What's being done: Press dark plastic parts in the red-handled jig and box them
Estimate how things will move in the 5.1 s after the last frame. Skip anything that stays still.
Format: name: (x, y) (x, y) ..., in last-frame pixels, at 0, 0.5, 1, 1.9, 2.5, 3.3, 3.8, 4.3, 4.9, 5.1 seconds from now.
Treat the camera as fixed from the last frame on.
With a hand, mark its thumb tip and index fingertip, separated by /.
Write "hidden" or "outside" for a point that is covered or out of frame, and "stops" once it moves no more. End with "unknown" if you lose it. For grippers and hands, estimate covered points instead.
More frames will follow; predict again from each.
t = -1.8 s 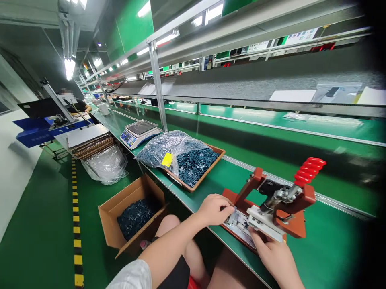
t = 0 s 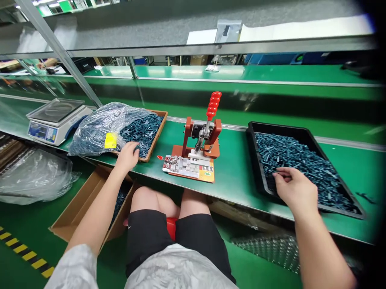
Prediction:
dark teal plastic strip: (277, 173) (249, 178) (212, 169) (210, 168) (209, 169) (194, 168) stops
small dark plastic piece: (137, 148) (140, 145) (136, 141) (178, 158) (182, 161) (185, 164) (186, 164) (185, 163) hidden hidden
left hand: (138, 151)/(140, 146) (141, 148)/(142, 146) (137, 142)/(137, 139) (177, 160)/(178, 157) (187, 162)/(188, 165) (187, 169)/(188, 166) (188, 169)/(190, 164) (189, 170)/(190, 165) (162, 154)/(159, 145) (171, 140)/(174, 135)
right hand: (275, 174)/(274, 172) (249, 173)/(251, 172) (211, 171)/(212, 169) (213, 170)/(211, 170) (213, 169)/(210, 168) (195, 165)/(192, 160) stops

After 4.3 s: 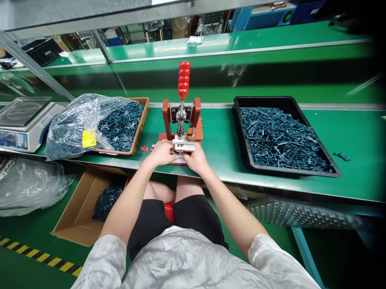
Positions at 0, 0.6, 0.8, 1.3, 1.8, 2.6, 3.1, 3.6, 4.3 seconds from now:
large red ribbed press lever: (184, 79) (184, 79) (184, 79) (184, 79) (185, 79) (181, 124) (180, 114) (182, 126) (183, 86)
small red toggle clamp handle: (145, 149) (143, 148) (149, 148) hidden hidden (143, 151) (143, 151) (143, 151) (156, 151)
left hand: (177, 157)/(178, 153) (145, 145)/(141, 137) (152, 129)/(156, 123) (164, 138)/(168, 129) (175, 76)/(184, 62) (183, 108)/(192, 125) (191, 99)/(190, 122) (189, 119)/(191, 120) (161, 147)/(163, 151)

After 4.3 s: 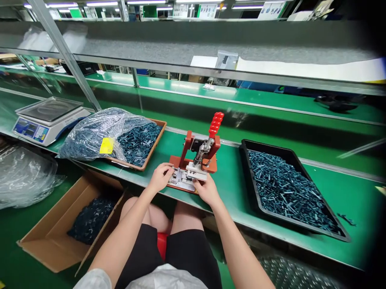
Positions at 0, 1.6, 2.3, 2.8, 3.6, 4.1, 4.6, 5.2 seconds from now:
small red toggle clamp handle: (167, 170) (158, 166) stops
dark teal plastic strip: hidden hidden (264, 187) (262, 187) (257, 189) hidden hidden (224, 187)
left hand: (173, 167)/(174, 172) (101, 203)/(98, 198) (142, 151)/(143, 148) (139, 154)/(142, 149) (136, 151)/(140, 148) (142, 154)/(145, 150) (138, 148)/(141, 144) (137, 145)/(138, 141)

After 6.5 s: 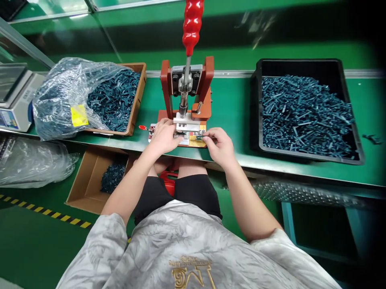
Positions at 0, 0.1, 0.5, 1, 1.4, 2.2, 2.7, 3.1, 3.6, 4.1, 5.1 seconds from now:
large red ribbed press lever: (192, 24) (192, 24) (192, 24) (192, 24) (192, 24) (183, 95) (192, 11) (189, 22) stops
small red toggle clamp handle: (143, 128) (143, 128) (143, 128) (141, 128) (141, 128) (137, 129) (149, 129) (153, 129) (147, 134) (144, 129) (144, 129)
dark teal plastic strip: (199, 134) (190, 136) (183, 135) (182, 135) hidden hidden (187, 133) (183, 137) (183, 136) (193, 136) hidden
left hand: (181, 137)/(178, 133) (180, 139)/(178, 133) (180, 138)/(179, 132) (142, 127)/(139, 115) (174, 121)/(174, 106) (223, 111)/(229, 94) (187, 23)/outside (156, 126)/(157, 134) (144, 121)/(150, 135) (152, 151)/(150, 143) (112, 139)/(113, 133)
right hand: (204, 136)/(202, 136) (193, 133)/(190, 132) (183, 133)/(180, 127) (185, 132)/(178, 130) (190, 132)/(185, 127) unknown

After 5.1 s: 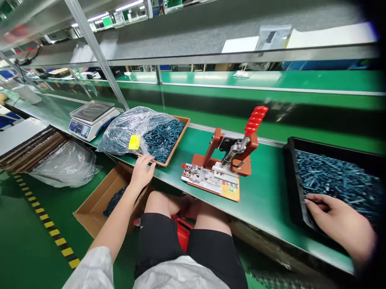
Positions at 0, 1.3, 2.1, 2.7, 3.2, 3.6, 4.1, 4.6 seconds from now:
dark teal plastic strip: hidden (315, 205) (241, 184) (243, 186) (225, 182) (216, 182) (218, 181) hidden

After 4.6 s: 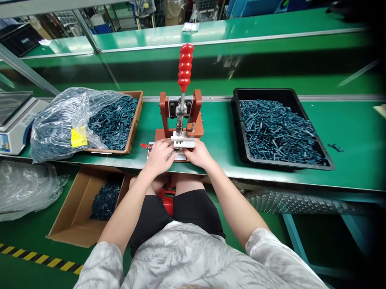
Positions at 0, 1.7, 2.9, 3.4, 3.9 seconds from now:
large red ribbed press lever: (185, 67) (192, 124) (187, 72) stops
left hand: (174, 154)/(176, 149) (200, 110)/(208, 103) (145, 147)/(145, 145) (144, 190)/(150, 189) (103, 165)/(104, 159)

